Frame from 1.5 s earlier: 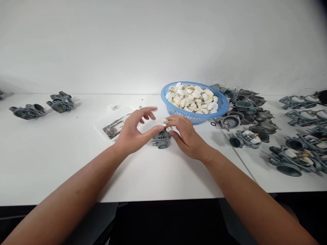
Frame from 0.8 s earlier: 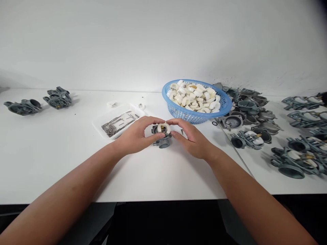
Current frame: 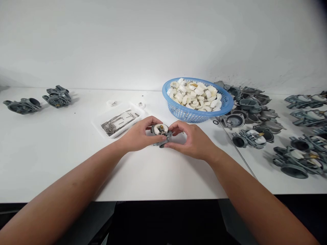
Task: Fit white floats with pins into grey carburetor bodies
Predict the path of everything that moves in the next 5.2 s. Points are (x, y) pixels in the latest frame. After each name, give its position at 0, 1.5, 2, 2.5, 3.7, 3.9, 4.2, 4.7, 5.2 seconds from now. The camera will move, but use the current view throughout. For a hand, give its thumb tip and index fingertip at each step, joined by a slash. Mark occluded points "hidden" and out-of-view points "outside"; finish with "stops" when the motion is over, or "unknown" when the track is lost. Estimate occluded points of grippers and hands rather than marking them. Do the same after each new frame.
thin metal pin: hidden hidden hidden hidden (171, 122) (173, 123) (175, 128) (172, 129) (171, 130)
right hand: (165, 146)/(168, 133) (125, 121)/(122, 122) (126, 125)/(124, 124) (116, 113)/(121, 115) (180, 125)/(173, 126) (180, 126)/(172, 122) (181, 130)/(172, 123) (177, 129)/(172, 129) (173, 130)/(171, 131)

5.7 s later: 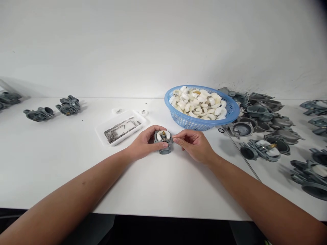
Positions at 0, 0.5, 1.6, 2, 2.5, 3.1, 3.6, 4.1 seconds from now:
thin metal pin: (172, 139) (171, 141) (170, 142) (170, 141) (169, 142) (168, 144) (167, 142) (165, 142)

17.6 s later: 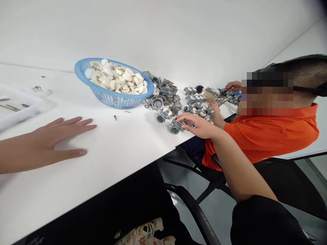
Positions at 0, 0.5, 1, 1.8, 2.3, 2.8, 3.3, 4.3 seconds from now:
right hand: (182, 126)/(175, 122) (182, 126)/(176, 124) (182, 127)/(176, 124) (179, 131)/(173, 114) unknown

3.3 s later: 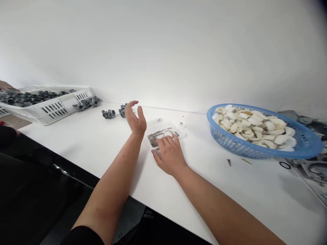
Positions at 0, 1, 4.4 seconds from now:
grey carburetor body: (123, 112) (123, 112) (139, 137)
left hand: (138, 108)/(136, 102) (130, 119)/(123, 117) (146, 144)/(145, 127)
right hand: (153, 150)/(156, 144) (163, 153)/(157, 153) (171, 142)/(168, 129)

